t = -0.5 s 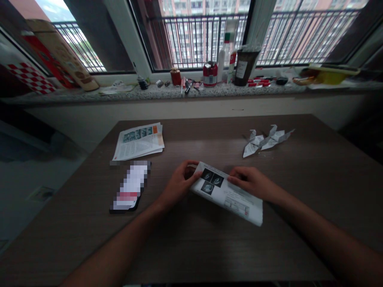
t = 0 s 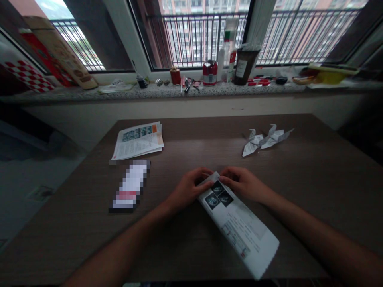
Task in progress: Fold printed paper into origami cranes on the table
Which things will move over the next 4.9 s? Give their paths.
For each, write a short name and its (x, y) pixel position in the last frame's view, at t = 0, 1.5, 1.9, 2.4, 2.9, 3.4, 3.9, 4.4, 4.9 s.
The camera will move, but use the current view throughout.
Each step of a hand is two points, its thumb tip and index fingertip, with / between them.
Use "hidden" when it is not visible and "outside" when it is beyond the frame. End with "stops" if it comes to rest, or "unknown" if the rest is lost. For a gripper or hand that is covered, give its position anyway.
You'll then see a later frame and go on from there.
printed paper sheet: (237, 221) (232, 218) (232, 219) (232, 218) (232, 219) (233, 217) (233, 212) (234, 214) (237, 213)
left hand: (215, 183)/(216, 177) (211, 178)/(212, 172) (211, 179)/(212, 172) (211, 178)/(212, 172) (211, 179)/(212, 172) (211, 177)/(211, 169) (207, 170)/(210, 172) stops
right hand: (219, 178)/(220, 183) (224, 169)/(224, 174) (224, 169)/(225, 175) (224, 169)/(225, 176) (225, 169)/(225, 175) (225, 168)/(225, 174) (230, 165)/(230, 171) stops

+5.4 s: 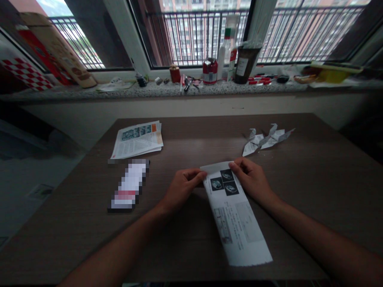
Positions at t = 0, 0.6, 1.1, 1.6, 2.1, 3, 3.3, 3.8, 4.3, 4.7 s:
printed paper sheet: (235, 212) (235, 208) (237, 207) (232, 205) (234, 201) (234, 196) (230, 192) (233, 190) (231, 188) (231, 184)
left hand: (208, 172)/(213, 176) (211, 175)/(216, 177) (211, 175)/(216, 177) (212, 177)/(216, 180) (215, 182)/(217, 185) (216, 186)/(216, 192) (214, 182)/(214, 188) stops
right hand: (231, 164)/(232, 171) (232, 163)/(233, 169) (232, 161)/(233, 168) (233, 160)/(234, 168) (236, 158)/(236, 165) (237, 157)/(237, 164) (238, 156)/(239, 163) (242, 153)/(242, 160) stops

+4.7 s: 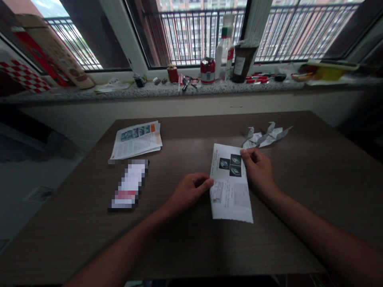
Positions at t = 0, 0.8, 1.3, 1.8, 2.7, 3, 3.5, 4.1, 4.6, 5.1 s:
printed paper sheet: (230, 183) (231, 178) (234, 174) (222, 171) (212, 180) stops
left hand: (215, 181)/(216, 186) (217, 185)/(219, 193) (218, 190)/(217, 198) (204, 178)/(206, 180) (211, 191)/(216, 174) (205, 190)/(217, 174) (204, 192)/(207, 172) (201, 193)/(206, 173) (206, 185)/(210, 169) (195, 183)/(194, 165)
right hand: (241, 150)/(242, 157) (247, 147)/(247, 154) (250, 144)/(249, 151) (243, 149)/(244, 153) (236, 166)/(236, 161) (221, 177)/(213, 160) (219, 181)/(211, 163) (225, 174)/(224, 153) (216, 184)/(209, 165) (217, 183)/(211, 163)

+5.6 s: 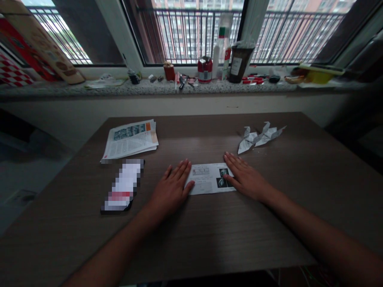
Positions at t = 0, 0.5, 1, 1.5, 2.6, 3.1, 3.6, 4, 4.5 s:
printed paper sheet: (209, 179) (209, 173) (202, 173) (202, 172) (208, 173) (207, 177) (206, 178) (208, 175) (208, 175)
left hand: (192, 182)/(192, 165) (209, 198)/(216, 178) (199, 187)/(205, 171) (199, 188)/(204, 172) (184, 167)/(185, 160) (186, 169)/(187, 163) (192, 174)/(197, 161) (207, 185)/(206, 167) (206, 186)/(206, 166)
right hand: (225, 177)/(225, 155) (224, 173)/(221, 154) (231, 193)/(221, 177) (228, 186)/(220, 182) (237, 159)/(233, 163) (238, 158)/(235, 158) (216, 184)/(210, 166) (213, 185)/(209, 163) (216, 183)/(214, 160)

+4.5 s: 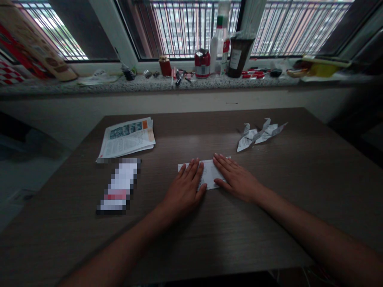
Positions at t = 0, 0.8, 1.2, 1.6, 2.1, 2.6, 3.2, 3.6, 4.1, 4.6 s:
left hand: (205, 185)/(204, 164) (198, 185)/(196, 164) (200, 187)/(210, 177) (197, 180)/(193, 162) (196, 181)/(194, 164) (196, 181)/(196, 162) (196, 179)/(198, 158) (192, 176)/(199, 173) (179, 184)/(193, 178) (204, 198)/(208, 177)
right hand: (215, 182)/(212, 158) (219, 179)/(217, 156) (219, 178)/(216, 156) (221, 176)/(217, 156) (221, 176)/(216, 157) (220, 176)/(216, 162) (226, 171)/(221, 151) (248, 153)/(230, 144) (230, 172)/(222, 160) (224, 179)/(219, 164)

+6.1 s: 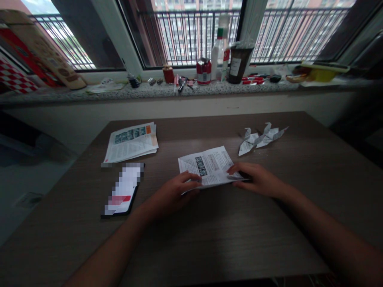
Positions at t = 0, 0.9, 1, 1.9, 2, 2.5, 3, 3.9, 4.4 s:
printed paper sheet: (211, 169) (213, 174) (211, 177) (209, 178) (209, 178) (208, 180) (211, 182) stops
left hand: (195, 192)/(204, 189) (197, 183)/(197, 166) (199, 184)/(199, 168) (193, 178)/(194, 165) (193, 178)/(194, 166) (192, 176)/(193, 169) (193, 173)/(192, 167) (195, 174)/(197, 172) (195, 174)/(197, 171)
right hand: (235, 185)/(229, 175) (230, 167)/(227, 161) (227, 170)/(226, 168) (214, 173)/(214, 164) (214, 173)/(214, 164) (214, 174)/(211, 164) (218, 172)/(218, 169) (221, 174)/(219, 171) (221, 173)/(218, 171)

